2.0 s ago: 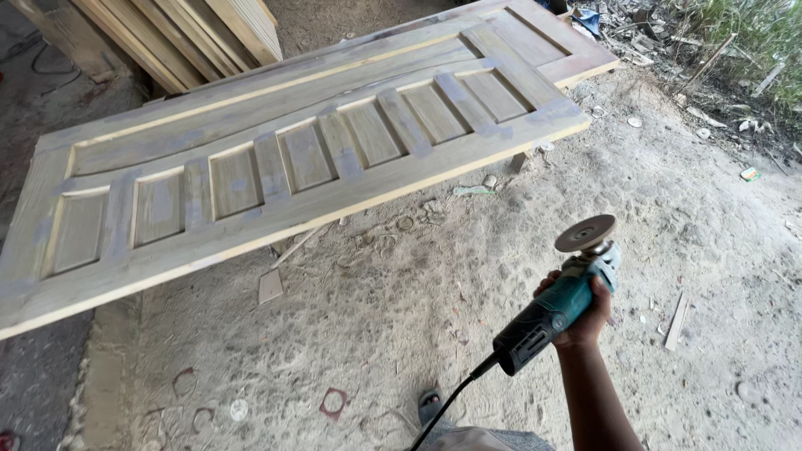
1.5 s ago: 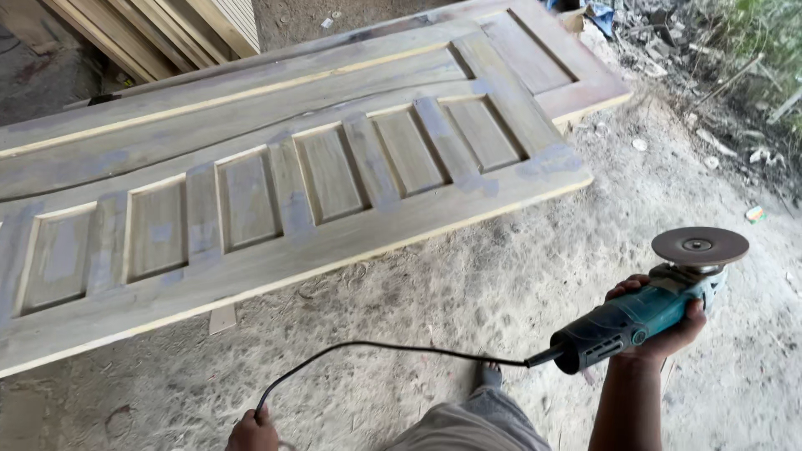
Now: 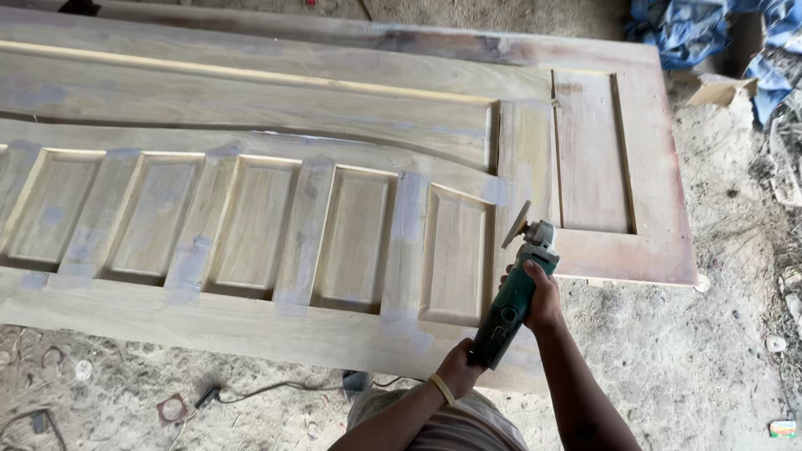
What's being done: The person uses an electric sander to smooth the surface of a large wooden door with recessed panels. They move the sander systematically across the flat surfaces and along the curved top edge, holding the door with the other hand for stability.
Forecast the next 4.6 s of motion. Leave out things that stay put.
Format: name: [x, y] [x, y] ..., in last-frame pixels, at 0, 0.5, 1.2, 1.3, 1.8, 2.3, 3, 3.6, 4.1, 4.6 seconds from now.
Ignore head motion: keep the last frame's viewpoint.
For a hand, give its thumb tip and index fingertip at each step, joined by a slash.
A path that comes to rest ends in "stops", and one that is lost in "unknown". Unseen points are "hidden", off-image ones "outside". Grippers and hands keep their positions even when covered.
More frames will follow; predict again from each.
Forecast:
teal corded disc sander: [514, 294] [536, 261] [490, 285] [487, 281] [485, 238] [483, 207] [498, 241] [496, 244] [503, 217] [497, 273]
left hand: [487, 366]/[484, 356] [425, 325]/[407, 307] [405, 308]/[369, 278] stops
right hand: [529, 266]/[514, 268] [516, 259]/[538, 244] [485, 300]/[490, 271] [484, 299]/[488, 271] [480, 253]/[491, 228] [476, 219]/[492, 197] [494, 259]/[506, 237] [491, 261]/[503, 237] [496, 232]/[512, 214] [496, 293]/[507, 268]

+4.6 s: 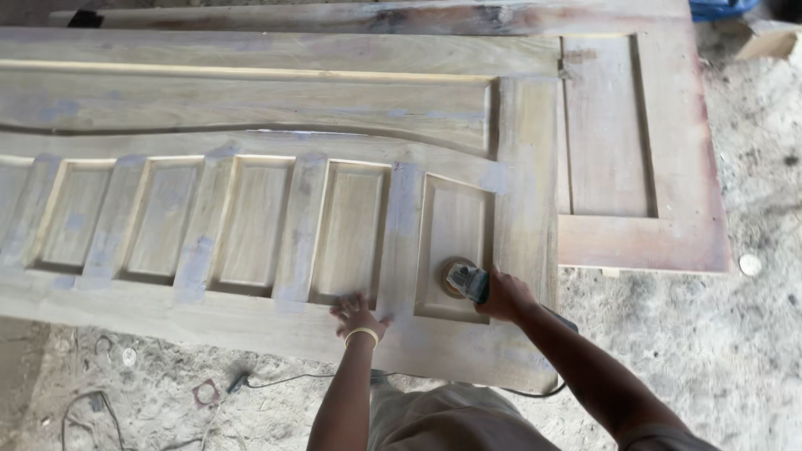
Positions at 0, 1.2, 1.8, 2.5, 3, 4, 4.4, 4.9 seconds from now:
teal corded disc sander: [481, 287] [467, 250] [480, 221] [484, 294] [449, 313] [492, 337] [425, 308] [435, 254]
left hand: [391, 321]/[356, 291] [395, 320]/[357, 293] [398, 317]/[354, 294] [392, 322]/[358, 293] [363, 321]/[348, 302] [344, 339]/[325, 304] [354, 339]/[309, 305] [371, 342]/[314, 308]
right hand: [479, 309]/[492, 281] [460, 268]/[477, 240] [470, 236]/[495, 215] [477, 310]/[492, 283] [441, 334]/[456, 303] [473, 354]/[506, 335] [415, 322]/[434, 297] [428, 273]/[446, 249]

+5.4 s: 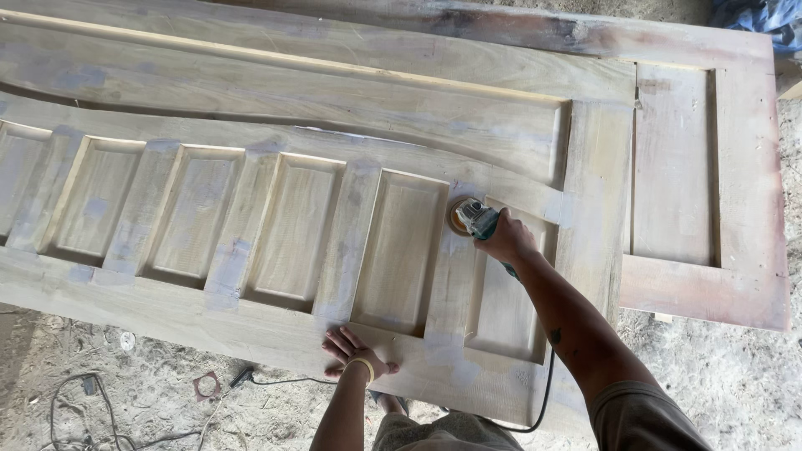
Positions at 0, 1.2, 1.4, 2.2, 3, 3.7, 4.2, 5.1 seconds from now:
teal corded disc sander: [486, 227] [478, 229] [483, 209] [486, 187] [489, 193] [493, 240] [478, 299] [478, 272]
right hand: [476, 245]/[501, 222] [472, 248]/[490, 221] [473, 224]/[497, 203] [474, 198]/[505, 178] [478, 208]/[504, 185] [487, 258]/[507, 233] [472, 317]/[482, 284] [472, 293]/[491, 267]

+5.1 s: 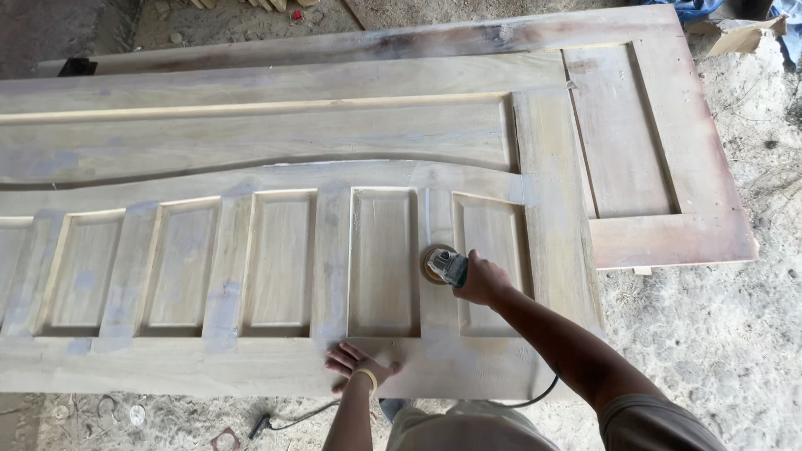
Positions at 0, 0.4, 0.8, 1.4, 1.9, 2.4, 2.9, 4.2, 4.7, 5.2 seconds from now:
teal corded disc sander: [460, 272] [460, 353] [466, 350] [451, 381] [496, 390] [424, 393] [430, 394] [399, 314] [400, 284] [394, 239]
left hand: [399, 368]/[341, 352] [383, 347]/[333, 346] [375, 398]/[345, 359] [377, 417]/[341, 358] [368, 426]/[346, 358] [342, 408]/[317, 362] [350, 388]/[298, 365] [374, 398]/[315, 369] [379, 402]/[319, 374] [378, 402]/[319, 374]
right hand: [458, 292]/[472, 266] [456, 371]/[469, 338] [454, 368]/[482, 343] [438, 401]/[470, 369] [477, 401]/[514, 392] [414, 408]/[440, 391] [421, 416]/[446, 384] [397, 335]/[409, 303] [399, 302]/[412, 270] [388, 256]/[408, 228]

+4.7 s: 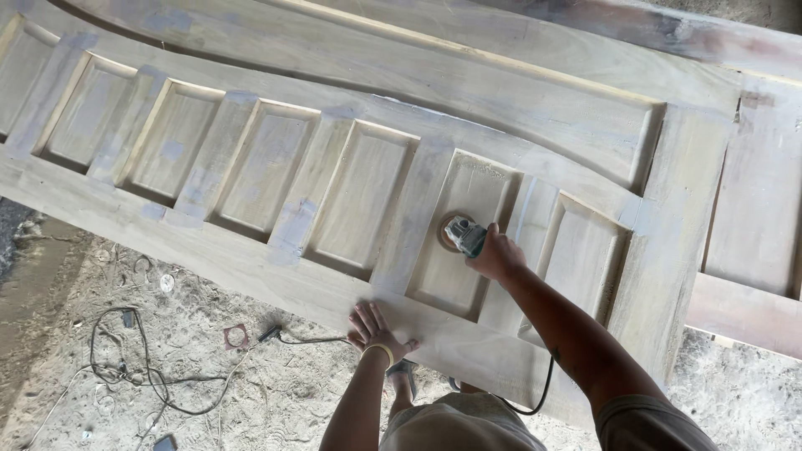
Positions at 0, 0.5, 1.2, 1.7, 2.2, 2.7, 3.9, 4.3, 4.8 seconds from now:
teal corded disc sander: [476, 243] [481, 194] [468, 264] [495, 218] [507, 227] [476, 287] [479, 281] [437, 293] [417, 295]
left hand: [419, 344]/[368, 301] [417, 343]/[367, 301] [417, 349]/[367, 302] [418, 356]/[369, 303] [417, 349]/[367, 300] [416, 349]/[366, 298] [420, 353]/[371, 302] [369, 320]/[347, 284] [353, 297]/[325, 271]
right hand: [471, 261]/[493, 232] [470, 210]/[499, 186] [463, 284]/[485, 252] [484, 234]/[510, 212] [496, 243]/[522, 220] [467, 308]/[489, 279] [469, 298]/[494, 273] [429, 311]/[449, 283] [407, 314]/[427, 284]

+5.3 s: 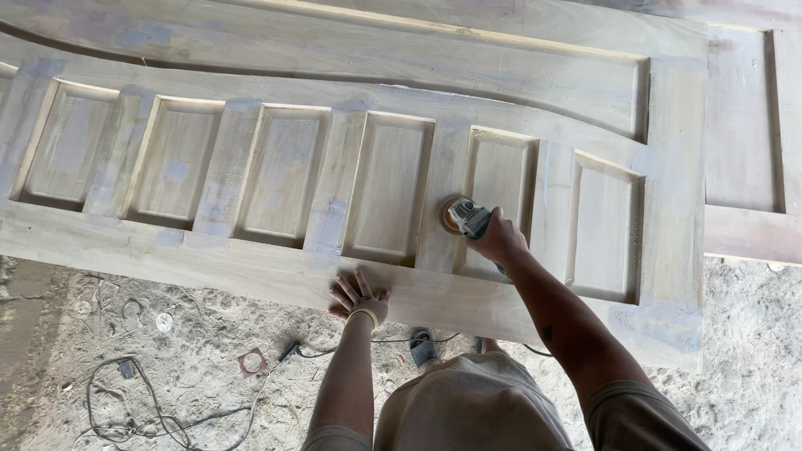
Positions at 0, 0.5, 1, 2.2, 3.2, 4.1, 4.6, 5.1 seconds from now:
teal corded disc sander: [480, 227] [452, 260] [462, 193] [483, 233] [468, 237] [489, 136] [465, 149] [490, 145]
left hand: [388, 288]/[353, 269] [394, 288]/[360, 270] [400, 304]/[355, 271] [404, 299]/[356, 269] [407, 280]/[350, 276] [419, 290]/[352, 276] stops
right hand: [470, 241]/[492, 222] [448, 281]/[463, 250] [455, 209]/[476, 185] [479, 251]/[494, 224] [463, 257]/[477, 230] [474, 143]/[506, 130] [453, 164]/[483, 141] [472, 148]/[505, 138]

